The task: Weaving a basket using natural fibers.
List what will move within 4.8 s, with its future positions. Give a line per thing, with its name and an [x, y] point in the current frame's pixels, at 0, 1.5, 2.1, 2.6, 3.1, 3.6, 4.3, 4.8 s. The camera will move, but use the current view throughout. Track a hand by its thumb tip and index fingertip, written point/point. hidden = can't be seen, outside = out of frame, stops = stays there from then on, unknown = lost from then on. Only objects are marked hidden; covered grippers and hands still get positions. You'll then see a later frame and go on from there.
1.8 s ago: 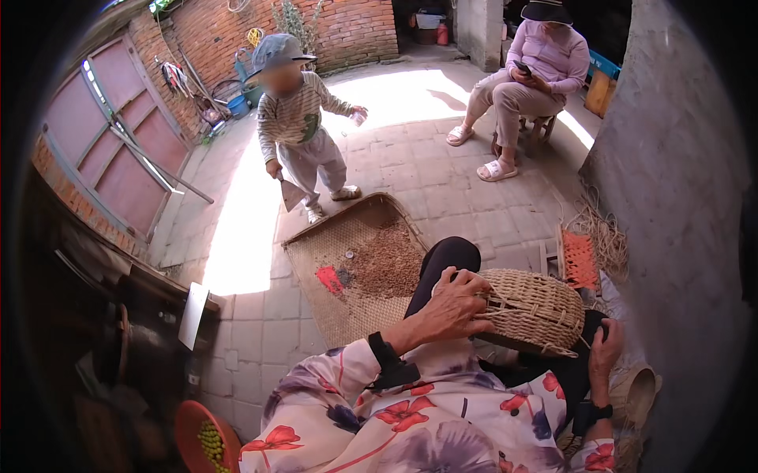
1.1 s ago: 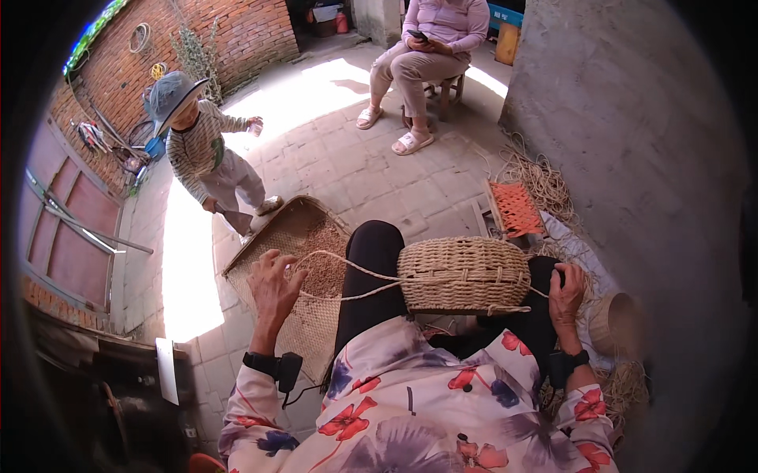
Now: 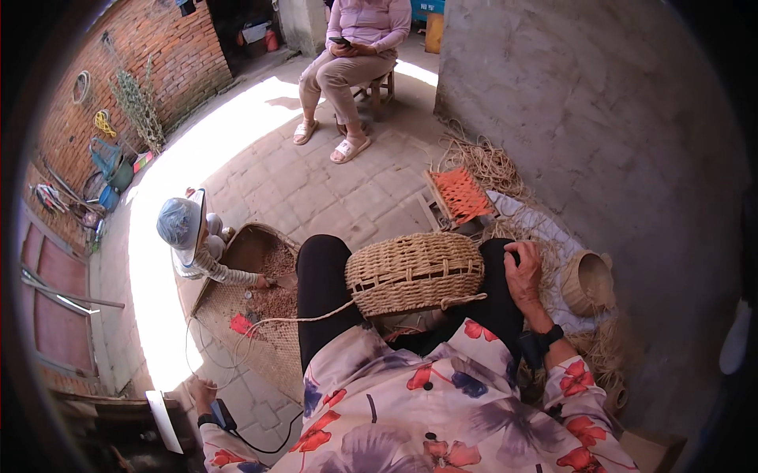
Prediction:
twisted fiber weaving cord: [290, 319] [311, 276] [314, 276] [328, 316] [363, 335] [369, 355] [379, 355] [335, 320]
left hand: [204, 368]/[201, 365] [354, 293]/[346, 296] [347, 290]/[341, 291] [365, 354]/[366, 356] [278, 395]/[277, 394] [381, 292]/[382, 288] [407, 297]/[403, 269] [407, 303]/[403, 268]
right hand: [512, 256]/[513, 251] [496, 264]/[488, 260] [469, 274]/[462, 265] [476, 232]/[458, 223] [489, 230]/[473, 228] [421, 281]/[415, 275] [412, 281]/[406, 277] [417, 279]/[409, 272]

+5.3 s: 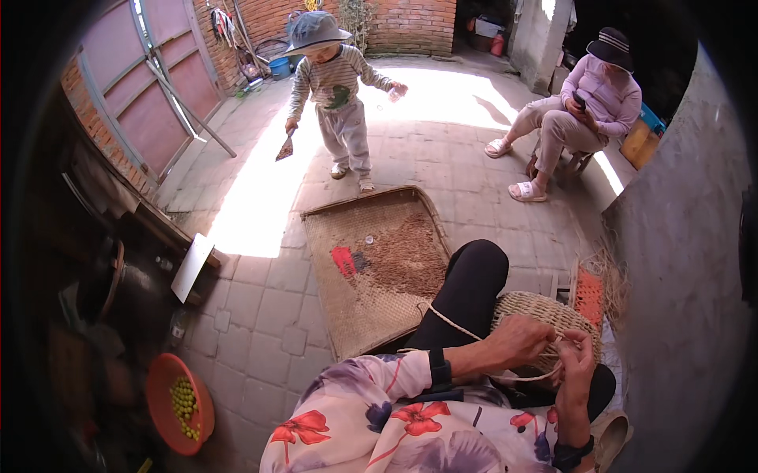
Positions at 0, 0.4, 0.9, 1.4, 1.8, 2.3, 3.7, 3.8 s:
twisted fiber weaving cord: [497, 374] [506, 383] [505, 374] [507, 370] [512, 380] [504, 379] [460, 326] [460, 323]
left hand: [546, 341]/[546, 337] [544, 349]/[544, 341] [553, 341]/[550, 333] [553, 337]/[552, 330] [552, 351]/[550, 339] [553, 346]/[551, 334] [542, 330]/[541, 323] [541, 331]/[540, 323]
right hand: [560, 345]/[566, 335] [569, 353]/[573, 345] [568, 354]/[574, 341] [576, 346]/[576, 335] [561, 358]/[565, 346] [560, 357]/[563, 347] [553, 339]/[556, 336] [552, 341]/[555, 338]

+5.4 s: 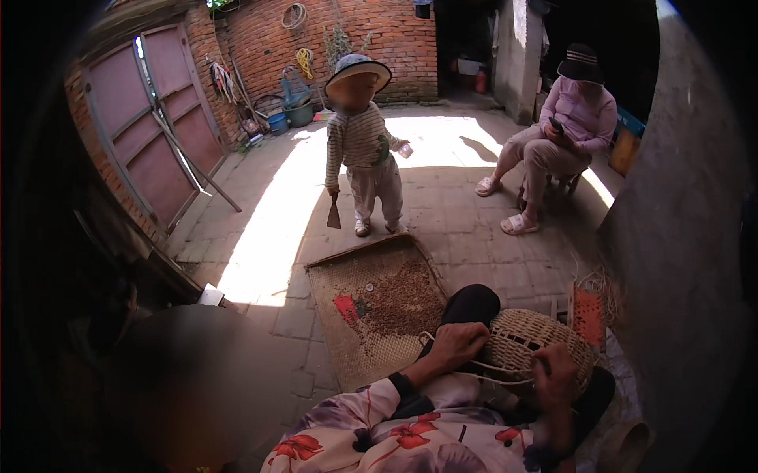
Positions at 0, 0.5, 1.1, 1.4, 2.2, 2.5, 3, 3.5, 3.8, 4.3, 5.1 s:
twisted fiber weaving cord: [480, 372] [461, 364] [493, 376] [516, 384] [494, 388] [466, 350] [458, 370] [462, 366] [490, 381] [493, 389] [481, 396]
left hand: [485, 338]/[484, 335] [401, 319]/[395, 309] [486, 338]/[487, 335] [491, 346]/[491, 344] [530, 351]/[533, 345] [539, 357]/[545, 349] [355, 254]/[346, 246] [400, 265]/[399, 262] [536, 344]/[539, 336] [533, 342]/[535, 335] [541, 371]/[543, 361]
right hand: [537, 363]/[540, 357] [538, 359]/[541, 354] [543, 360]/[545, 355] [568, 338]/[571, 334] [553, 362]/[556, 359] [553, 359]/[553, 355] [554, 360]/[552, 354] [562, 347]/[560, 337] [554, 349]/[555, 334] [554, 341]/[554, 326] [594, 369]/[581, 347]

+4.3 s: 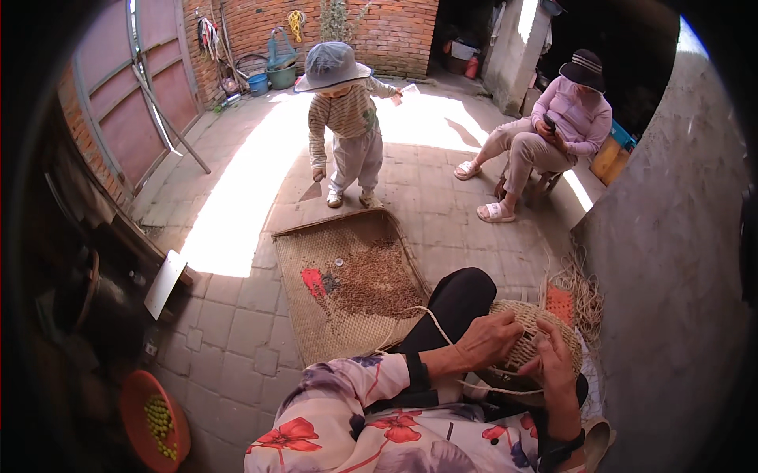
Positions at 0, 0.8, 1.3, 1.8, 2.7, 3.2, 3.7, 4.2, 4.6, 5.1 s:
woven straw basket: [531, 343] [503, 345] [509, 355] [513, 348] [507, 352] [504, 350] stops
twisted fiber weaving cord: [471, 383] [457, 388] [467, 394] [488, 404] [461, 391] [463, 390] [474, 395] [467, 343] [490, 413] [491, 406]
left hand: [514, 338]/[517, 331] [520, 367]/[521, 357] [521, 370]/[523, 360] [523, 362]/[522, 358] [527, 373]/[532, 365] [527, 371]/[532, 363] [533, 377]/[530, 368] [448, 241]/[443, 234] [477, 298]/[481, 283] [523, 351]/[520, 344]
right hand: [538, 340]/[536, 325] [573, 370]/[559, 347] [555, 376]/[556, 358] [552, 377]/[552, 373] [543, 379]/[538, 372] [553, 377]/[542, 368] [554, 374]/[542, 373] [573, 380]/[566, 378] stops

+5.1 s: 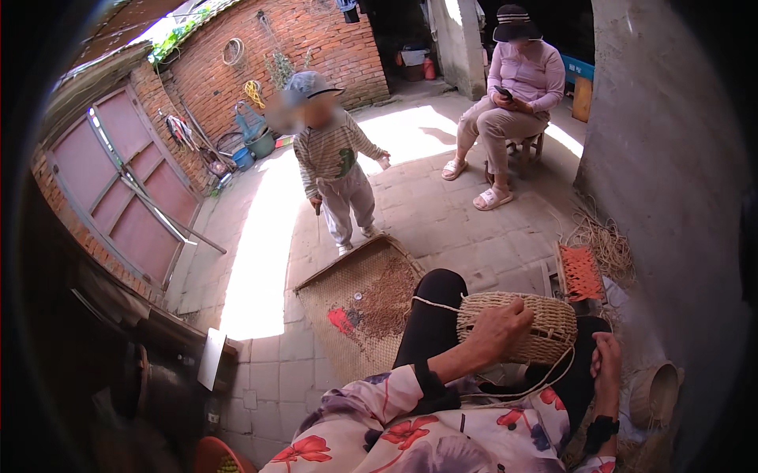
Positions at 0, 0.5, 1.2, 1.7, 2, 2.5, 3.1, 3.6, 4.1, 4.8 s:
woven straw basket: [518, 328] [517, 328] [522, 327] [516, 330] [521, 329] [555, 324] [524, 328] stops
twisted fiber weaving cord: [509, 393] [443, 285] [574, 355] [406, 332] [406, 327] [532, 374] [510, 375] [505, 375] [511, 384] [506, 387]
left hand: [529, 329]/[523, 324] [383, 257]/[376, 262] [514, 334]/[509, 330] [349, 322]/[341, 324] [350, 313]/[342, 316] [505, 360]/[511, 355] [525, 335]/[526, 331] [524, 336]/[523, 333] [527, 338]/[526, 332] [525, 347]/[526, 340]
right hand: [601, 339]/[597, 340] [599, 342]/[594, 342] [591, 349]/[589, 342] [580, 350]/[577, 344] [570, 351]/[568, 345] [497, 393]/[509, 309] [549, 346]/[549, 336] [542, 342]/[546, 341] stops

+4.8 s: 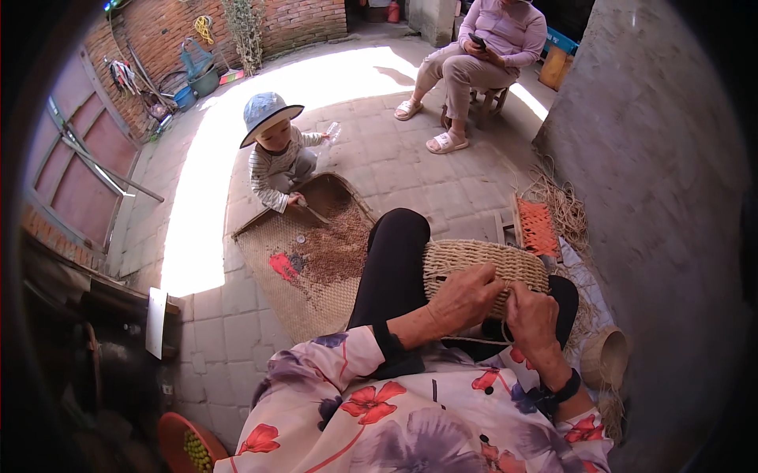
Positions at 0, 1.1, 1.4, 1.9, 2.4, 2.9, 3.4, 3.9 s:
twisted fiber weaving cord: [474, 339] [480, 355] [482, 349] [483, 352] [471, 319] [388, 282] [395, 272] [450, 265]
left hand: [494, 297]/[496, 289] [500, 302]/[493, 293] [496, 293]/[496, 281] [498, 298]/[498, 281] [422, 257]/[421, 248] [297, 266]/[295, 247] [462, 286]/[457, 288] [442, 277]/[434, 276]
right hand: [511, 294]/[514, 297] [508, 303]/[506, 292] [510, 298]/[508, 286] [514, 313]/[507, 298] [554, 294]/[553, 281] [564, 291]/[563, 286] [540, 298]/[538, 293] [523, 301]/[520, 291]

